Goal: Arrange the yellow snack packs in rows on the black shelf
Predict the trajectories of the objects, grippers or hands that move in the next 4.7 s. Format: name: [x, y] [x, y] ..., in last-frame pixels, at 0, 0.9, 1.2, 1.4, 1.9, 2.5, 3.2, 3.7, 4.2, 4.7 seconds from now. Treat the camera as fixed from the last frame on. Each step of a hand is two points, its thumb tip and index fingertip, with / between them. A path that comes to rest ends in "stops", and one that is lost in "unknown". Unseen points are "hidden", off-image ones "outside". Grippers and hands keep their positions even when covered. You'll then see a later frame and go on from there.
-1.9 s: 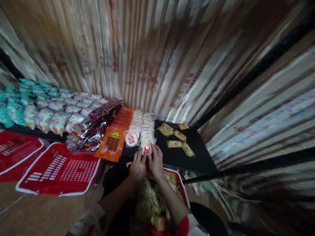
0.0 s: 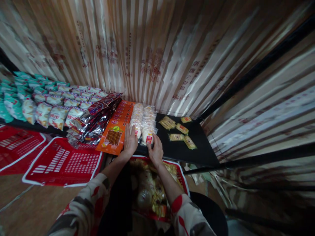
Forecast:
white round rice cracker pack: hidden [146, 191] [144, 191] [145, 188] [151, 179] [143, 164] [135, 140] [135, 136] stops
left hand: [135, 136]/[135, 126] [141, 196]/[142, 186] [143, 186]/[141, 181] [144, 180]/[140, 174] [144, 178]/[142, 178] [134, 168]/[131, 157] [137, 146]/[131, 133] [138, 140]/[131, 130] [137, 140]/[132, 131] [138, 144]/[137, 136]
right hand: [149, 143]/[153, 135] [156, 194]/[151, 189] [150, 195]/[145, 188] [146, 200]/[144, 185] [157, 179]/[157, 171] [147, 163]/[151, 157] [146, 142]/[147, 137] [149, 144]/[149, 139] [149, 143]/[149, 139] [152, 155]/[148, 150]

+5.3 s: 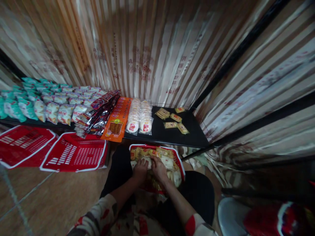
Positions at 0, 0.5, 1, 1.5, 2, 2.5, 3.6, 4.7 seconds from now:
white round rice cracker pack: [147, 163] [148, 157] [145, 150] [141, 146] [136, 137] [133, 130] [133, 128] [133, 126]
left hand: [145, 169]/[148, 163] [144, 157]/[146, 154] [141, 148]/[141, 149] [140, 152]/[141, 150] [134, 145]/[136, 138] [135, 139]/[136, 131] [135, 136]/[137, 129] [142, 151]/[146, 150]
right hand: [154, 162]/[149, 157] [157, 157]/[152, 154] [154, 150]/[157, 144] [148, 145]/[150, 144] [142, 134]/[143, 134] [140, 128]/[138, 126] [146, 130]/[145, 126] [169, 164]/[168, 158]

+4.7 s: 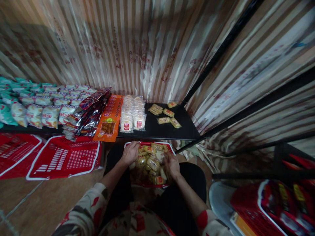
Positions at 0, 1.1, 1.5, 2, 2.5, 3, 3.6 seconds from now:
white round rice cracker pack: hidden [156, 159] [156, 163] [152, 161] [146, 144] [141, 128] [140, 126]
left hand: [137, 149]/[141, 148] [147, 166]/[151, 165] [148, 168]/[150, 157] [146, 157]/[146, 156] [140, 145]/[139, 139] [134, 138]/[136, 130] [135, 138]/[139, 130]
right hand: [165, 158]/[163, 153] [156, 165]/[157, 156] [160, 162]/[157, 162] unknown

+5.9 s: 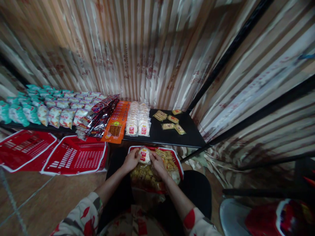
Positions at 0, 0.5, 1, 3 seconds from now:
white round rice cracker pack: [144, 156] [146, 152] [145, 135] [145, 128]
left hand: [139, 155]/[140, 150] [141, 152]/[141, 145] [142, 139]/[141, 130] [145, 132]/[147, 131]
right hand: [150, 153]/[146, 155] [151, 149]/[149, 148] [150, 132]/[149, 133] [149, 108]/[151, 107]

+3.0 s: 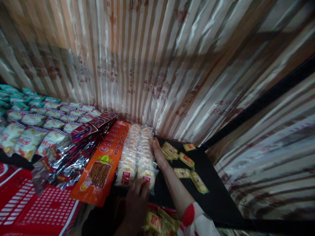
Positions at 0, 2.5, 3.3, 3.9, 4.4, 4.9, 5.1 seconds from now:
white round rice cracker pack: hidden hidden outside outside outside [132, 206] [127, 191]
left hand: [145, 189]/[149, 184] outside outside outside outside [121, 228]/[124, 206] [121, 220]/[126, 196]
right hand: [154, 141]/[155, 137] outside outside outside outside [137, 213]/[139, 213] [132, 195]/[133, 196]

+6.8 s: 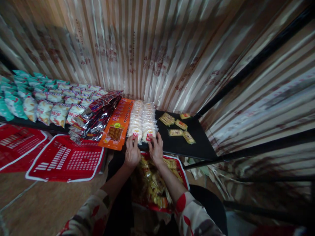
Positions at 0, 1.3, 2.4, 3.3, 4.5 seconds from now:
white round rice cracker pack: hidden hidden [160, 176] [150, 141] [149, 135]
left hand: [137, 148]/[138, 137] [156, 202]/[161, 204] [157, 176]/[154, 173] [142, 154]/[147, 144] [140, 152]/[141, 141]
right hand: [151, 143]/[149, 138] [174, 201]/[170, 194] [167, 176]/[164, 169] [155, 140]/[154, 136] [151, 139]/[158, 132]

